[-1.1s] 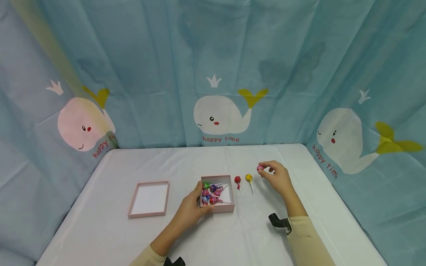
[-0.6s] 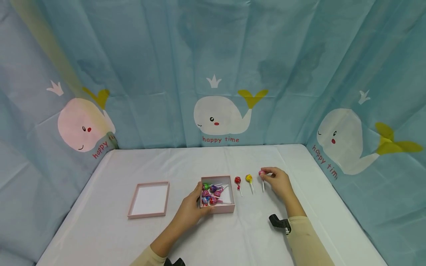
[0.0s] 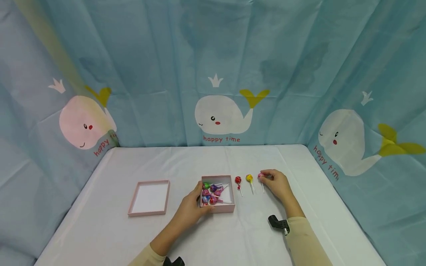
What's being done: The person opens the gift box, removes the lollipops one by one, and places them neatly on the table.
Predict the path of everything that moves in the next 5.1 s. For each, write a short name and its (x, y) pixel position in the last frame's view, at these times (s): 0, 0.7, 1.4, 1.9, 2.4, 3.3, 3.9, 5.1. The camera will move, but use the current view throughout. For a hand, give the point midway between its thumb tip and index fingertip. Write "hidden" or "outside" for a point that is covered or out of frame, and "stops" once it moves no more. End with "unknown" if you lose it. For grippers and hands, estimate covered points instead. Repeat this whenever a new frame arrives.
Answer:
pink lollipop: (213, 200) (213, 200) (213, 200) (213, 200) (213, 200) (213, 201) (211, 199) (238, 178)
right hand: (257, 176) (259, 174) (242, 173) (216, 181) (209, 198) (207, 204) (205, 201) (233, 178)

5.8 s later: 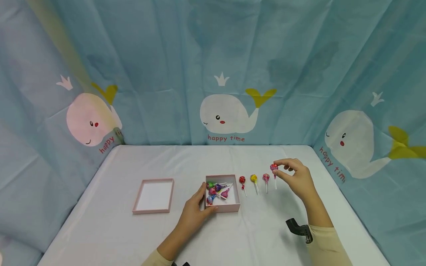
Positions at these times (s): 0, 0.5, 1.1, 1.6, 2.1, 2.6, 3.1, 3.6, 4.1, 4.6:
pink lollipop: (274, 168) (282, 171) (277, 177) stops
right hand: (271, 168) (279, 169) (274, 175) (274, 175) (275, 174) (278, 172) (270, 169) (248, 179) (228, 189) (211, 192)

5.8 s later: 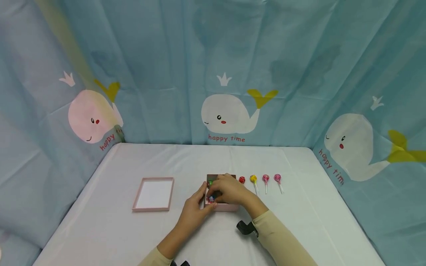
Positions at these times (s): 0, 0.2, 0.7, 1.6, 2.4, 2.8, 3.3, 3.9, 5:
blue lollipop: (211, 199) (213, 199) (211, 198) (220, 181) (264, 174) (282, 172) (291, 174) (290, 178) (289, 179)
right hand: (205, 203) (205, 204) (205, 201) (215, 183) (259, 174) (279, 171) (288, 172) (287, 175) (287, 176)

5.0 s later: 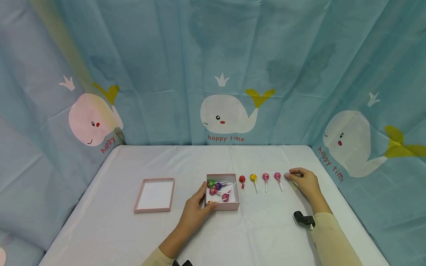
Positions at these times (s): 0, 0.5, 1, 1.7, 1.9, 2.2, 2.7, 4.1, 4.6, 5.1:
yellow and red lollipop: (210, 202) (210, 202) (210, 202) (210, 202) (210, 202) (210, 202) (210, 202) (211, 200) (211, 198) (220, 179)
right hand: (287, 174) (285, 175) (286, 171) (265, 160) (253, 160) (234, 164) (213, 181) (206, 206) (206, 200) (215, 180)

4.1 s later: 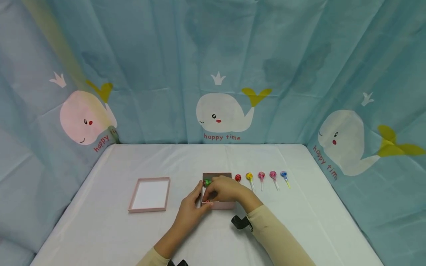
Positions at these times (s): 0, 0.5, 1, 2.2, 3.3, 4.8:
yellow and red lollipop: (207, 199) (207, 197) (216, 178) (244, 189) (245, 201) (245, 201)
right hand: (202, 205) (202, 199) (211, 179) (240, 190) (240, 201) (239, 201)

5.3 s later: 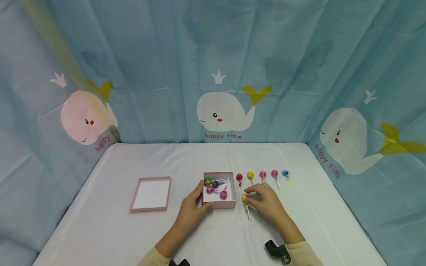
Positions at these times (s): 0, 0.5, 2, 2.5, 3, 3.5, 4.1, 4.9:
pink lollipop: (210, 189) (210, 189) (209, 191) (209, 191) (208, 184) (219, 176) (244, 177) (257, 188)
right hand: (241, 198) (231, 186) (203, 191) (202, 191) (203, 186) (213, 178) (238, 178) (252, 187)

